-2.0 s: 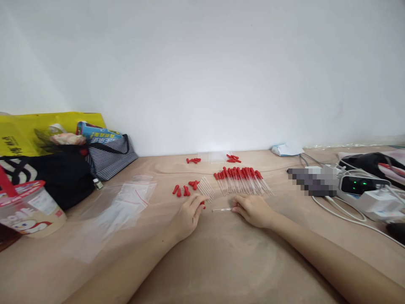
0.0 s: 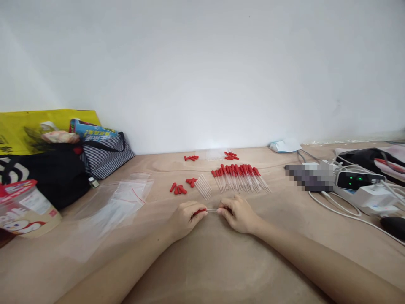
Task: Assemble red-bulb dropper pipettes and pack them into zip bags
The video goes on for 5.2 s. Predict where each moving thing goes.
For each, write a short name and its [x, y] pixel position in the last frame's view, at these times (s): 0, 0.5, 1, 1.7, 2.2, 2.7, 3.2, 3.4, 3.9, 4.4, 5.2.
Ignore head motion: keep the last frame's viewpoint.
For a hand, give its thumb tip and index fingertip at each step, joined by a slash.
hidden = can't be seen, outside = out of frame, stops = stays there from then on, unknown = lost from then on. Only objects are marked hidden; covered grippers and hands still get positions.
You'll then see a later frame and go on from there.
red rubber bulb: [202, 210] [202, 214] [200, 215] [204, 193] [214, 174] hidden hidden hidden hidden hidden hidden
clear glass pipette tube: [215, 210] [214, 212] [212, 213] [214, 199] hidden hidden hidden hidden hidden hidden hidden
red rubber bulb: hidden hidden hidden hidden hidden hidden [197, 186] [199, 202] [199, 206] [202, 204] [201, 213]
clear glass pipette tube: hidden hidden hidden hidden hidden hidden hidden [215, 182] [219, 200] [214, 205] [213, 213]
left hand: [206, 212]/[207, 214] [207, 215]/[209, 220] [208, 216]/[208, 220] [198, 200]/[198, 190] [189, 191]/[187, 190] [193, 183]/[189, 185] [196, 189]/[194, 191] [196, 206]/[201, 200] [199, 207]/[202, 208] [202, 206]/[208, 207] [207, 215]/[208, 218]
right hand: [219, 210]/[222, 215] [219, 211]/[224, 216] [216, 213]/[219, 217] [220, 202]/[221, 206] [219, 178]/[218, 176] [210, 179]/[212, 180] [212, 180]/[212, 181] [222, 185]/[221, 186] [231, 204]/[221, 202] [221, 207]/[214, 207] [222, 212]/[216, 216]

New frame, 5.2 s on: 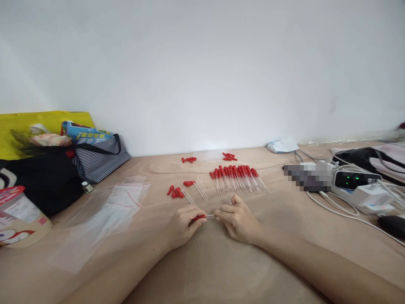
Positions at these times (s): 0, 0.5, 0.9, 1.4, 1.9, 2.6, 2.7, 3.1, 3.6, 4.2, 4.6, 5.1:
red rubber bulb: [199, 217] [199, 218] [199, 201] [209, 175] stops
clear glass pipette tube: [211, 216] [211, 217] [211, 205] hidden hidden hidden hidden hidden hidden hidden hidden hidden
red rubber bulb: hidden hidden hidden hidden hidden [179, 192] [178, 192] [193, 198] [202, 214] [200, 207] [201, 212] [201, 215]
clear glass pipette tube: hidden hidden hidden hidden hidden hidden hidden [224, 191] [222, 204] [212, 207] [211, 211] [212, 214]
left hand: [205, 218]/[207, 222] [206, 219]/[207, 222] [198, 208]/[198, 201] [178, 198]/[176, 197] [179, 194]/[181, 193] [186, 189]/[183, 191] [184, 187]/[182, 190] [187, 198]/[188, 199] [202, 215]/[206, 215] [202, 209]/[204, 210] [202, 210]/[205, 212] [204, 216]/[206, 220]
right hand: [221, 216]/[215, 219] [215, 217]/[211, 221] [220, 210]/[214, 206] [212, 184]/[210, 183] [207, 183]/[209, 187] [204, 184]/[208, 189] [206, 183]/[209, 187] [232, 198]/[224, 195] [229, 205]/[226, 208] [219, 211]/[216, 213] [217, 214]/[215, 217] [218, 215]/[215, 218]

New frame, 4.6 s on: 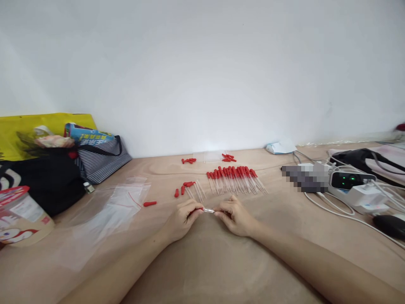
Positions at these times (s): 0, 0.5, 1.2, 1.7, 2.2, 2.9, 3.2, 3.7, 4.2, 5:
red rubber bulb: [201, 211] [201, 215] [199, 212] [210, 175] hidden hidden hidden hidden hidden hidden
red rubber bulb: [149, 203] [149, 203] [149, 203] hidden hidden hidden [195, 217] [192, 209] [198, 208] [195, 216]
clear glass pipette tube: hidden hidden hidden hidden hidden [204, 180] [222, 198] [218, 202] [211, 207] [209, 214]
left hand: [201, 210]/[205, 212] [204, 215]/[206, 219] [201, 213]/[205, 213] [170, 198]/[164, 193] [161, 199]/[159, 199] [166, 200]/[177, 196] [189, 221]/[206, 218] [197, 212]/[194, 210] [202, 213]/[199, 206] [203, 218]/[204, 219]
right hand: [216, 214]/[214, 217] [217, 215]/[214, 218] [213, 217]/[211, 217] [215, 182]/[215, 175] [209, 181]/[209, 183] [213, 188]/[213, 189] [231, 204]/[224, 202] [226, 205]/[223, 207] [219, 212]/[216, 214] [218, 214]/[216, 218]

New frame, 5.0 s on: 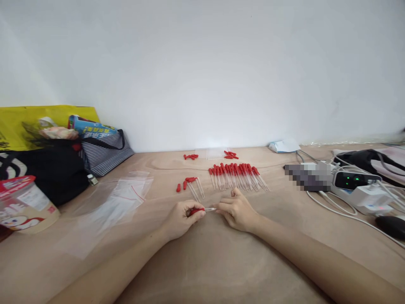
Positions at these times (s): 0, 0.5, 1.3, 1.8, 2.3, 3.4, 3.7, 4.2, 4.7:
red rubber bulb: [197, 210] [199, 215] [215, 176] hidden hidden hidden hidden hidden hidden
clear glass pipette tube: [211, 209] [212, 214] [222, 186] hidden hidden hidden hidden hidden hidden
red rubber bulb: [178, 187] [178, 187] [179, 188] [179, 188] [185, 184] [187, 183] [200, 198] [202, 200] [200, 206]
clear glass pipette tube: hidden hidden hidden hidden hidden [221, 188] [217, 196] [214, 200] [213, 205]
left hand: [204, 212]/[205, 214] [206, 217]/[207, 221] [197, 200]/[196, 184] [187, 193]/[184, 185] [188, 186]/[191, 183] [187, 186]/[192, 181] [202, 201]/[204, 199] [205, 202]/[208, 201] [207, 208]/[208, 211]
right hand: [219, 209]/[218, 213] [216, 214]/[216, 218] [226, 191]/[224, 190] [230, 172]/[230, 172] [208, 182]/[211, 185] [231, 197]/[222, 191] [226, 199]/[220, 199] [221, 205]/[216, 204] [224, 205]/[217, 207]

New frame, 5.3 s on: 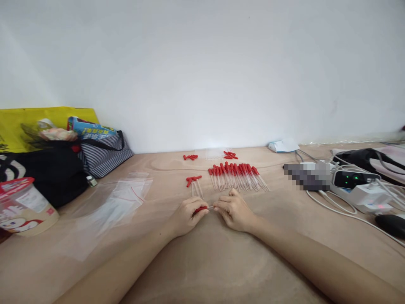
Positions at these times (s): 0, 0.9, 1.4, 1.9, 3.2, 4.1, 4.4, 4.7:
red rubber bulb: [200, 209] [208, 170] hidden hidden hidden hidden hidden hidden
red rubber bulb: [189, 183] [183, 183] [184, 179] [185, 177] hidden [191, 191] [190, 195] [195, 196]
clear glass pipette tube: hidden hidden hidden hidden [228, 191] [224, 193] [224, 190] [218, 196]
left hand: [208, 209]/[210, 213] [190, 184]/[187, 185] [189, 180]/[188, 179] [185, 179]/[188, 176] [192, 181]/[192, 178] [189, 185]/[188, 186] [194, 194]/[189, 193] [198, 198]/[195, 194]
right hand: [217, 208]/[212, 210] [209, 179]/[208, 175] [207, 179]/[207, 178] [202, 180]/[206, 183] [232, 195]/[232, 197] [231, 195]/[228, 197] [231, 195]/[228, 197] [226, 198]/[225, 201]

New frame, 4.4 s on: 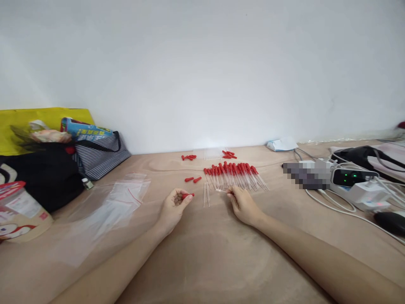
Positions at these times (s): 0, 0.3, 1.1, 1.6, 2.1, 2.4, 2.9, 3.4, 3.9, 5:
red rubber bulb: [188, 196] [193, 197] [198, 205] [199, 208] [199, 204] [207, 171] [206, 171] hidden hidden hidden
clear glass pipette tube: [223, 191] [217, 196] [210, 205] [212, 207] [211, 205] [216, 180] hidden hidden hidden hidden
red rubber bulb: [189, 179] [189, 179] [189, 179] [189, 179] [189, 179] [189, 179] [189, 179] [189, 179] hidden [200, 196]
clear glass pipette tube: hidden hidden [193, 191] [193, 191] [193, 191] [188, 189] [182, 187] [201, 189] [240, 175] [212, 195]
left hand: [192, 196]/[187, 195] [196, 199]/[194, 195] [202, 206]/[205, 206] [204, 210]/[206, 212] [203, 206]/[205, 205] [182, 192]/[178, 189] [181, 194]/[180, 189] [200, 193]/[197, 190] [198, 178]/[196, 178] [202, 198]/[206, 199]
right hand: [230, 196]/[227, 197] [225, 199]/[224, 202] [217, 206]/[216, 210] [218, 208]/[217, 211] [217, 208]/[213, 209] [220, 185]/[218, 182] [209, 175]/[210, 175] unknown

